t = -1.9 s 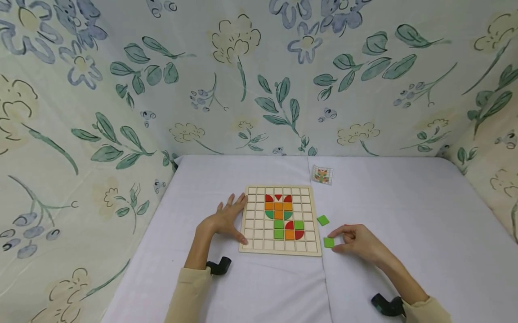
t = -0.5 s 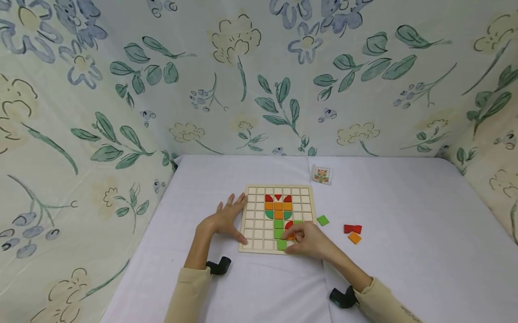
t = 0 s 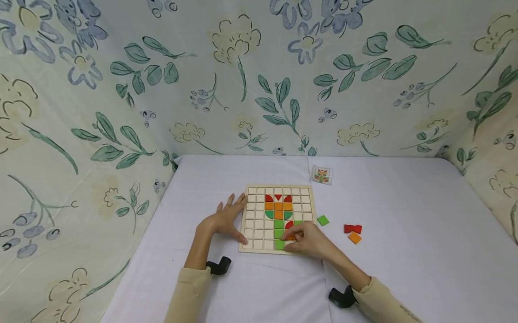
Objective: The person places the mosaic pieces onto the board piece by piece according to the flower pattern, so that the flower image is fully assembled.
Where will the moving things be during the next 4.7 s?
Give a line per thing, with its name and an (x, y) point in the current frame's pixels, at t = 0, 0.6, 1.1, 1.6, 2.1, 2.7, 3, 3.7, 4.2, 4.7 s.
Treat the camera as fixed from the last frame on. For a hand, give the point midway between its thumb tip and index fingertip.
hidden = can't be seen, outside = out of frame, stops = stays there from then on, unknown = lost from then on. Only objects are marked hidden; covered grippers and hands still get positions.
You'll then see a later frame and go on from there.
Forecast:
red quarter-circle tile: (348, 229) (348, 229) (348, 229) (348, 229) (348, 229) (346, 227) (345, 227) (343, 224) (339, 221) (336, 220)
right hand: (287, 247) (295, 241) (337, 229) (359, 229) (356, 227) (356, 230) (355, 231) (355, 227) (350, 222) (343, 222)

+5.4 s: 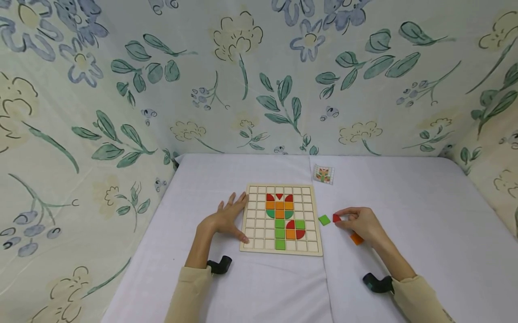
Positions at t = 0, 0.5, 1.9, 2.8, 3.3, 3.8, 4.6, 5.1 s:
red quarter-circle tile: (336, 218) (334, 216) (270, 223) stops
right hand: (342, 220) (340, 218) (273, 226) (273, 226) (286, 221) (324, 221) (330, 222) (332, 223)

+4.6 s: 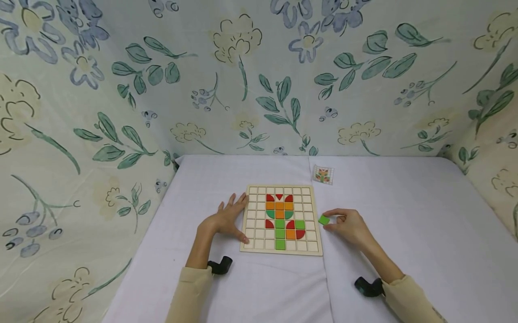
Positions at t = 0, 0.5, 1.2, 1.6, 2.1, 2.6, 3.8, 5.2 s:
light green square tile: (324, 220) (324, 220) (325, 220) (318, 215) (285, 217) (263, 223) stops
right hand: (330, 222) (332, 222) (331, 221) (325, 217) (288, 219) (266, 225) (269, 223) (364, 233)

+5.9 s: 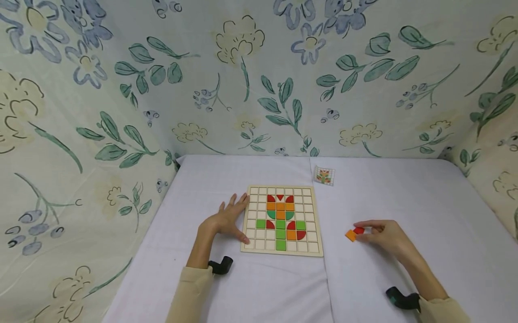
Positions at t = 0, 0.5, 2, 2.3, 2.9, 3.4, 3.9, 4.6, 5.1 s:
red quarter-circle tile: (359, 231) (359, 231) (344, 220) (343, 219) (340, 217) (336, 216) (337, 216) (290, 220) (261, 233)
right hand: (362, 233) (368, 233) (354, 222) (350, 221) (348, 220) (342, 219) (343, 219) (296, 224) (265, 237)

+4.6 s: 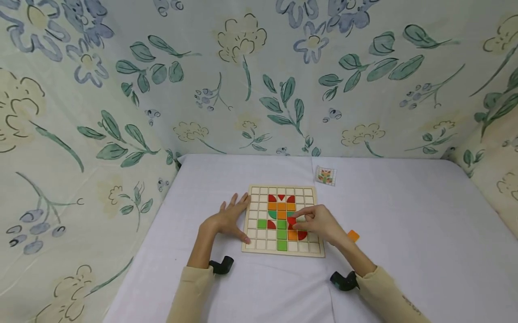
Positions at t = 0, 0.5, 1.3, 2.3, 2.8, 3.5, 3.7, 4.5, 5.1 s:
red quarter-circle tile: (291, 221) (262, 233) stops
orange square tile: (354, 235) (354, 235) (354, 235) (354, 235) (354, 235) (354, 235) (352, 236) (348, 234) (314, 229)
right hand: (297, 224) (267, 237) (266, 237) (275, 235) (329, 226) (361, 240) (357, 239) (356, 238) (321, 232)

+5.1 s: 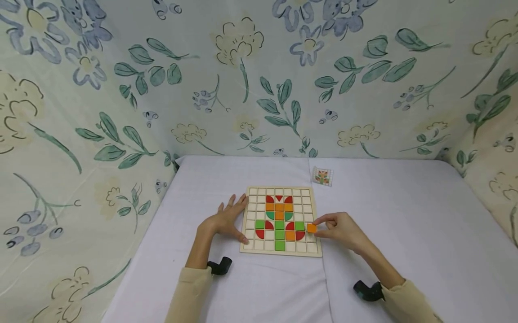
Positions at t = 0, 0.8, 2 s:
orange square tile: (312, 229) (273, 233) (269, 234)
right hand: (318, 231) (278, 237) (281, 229)

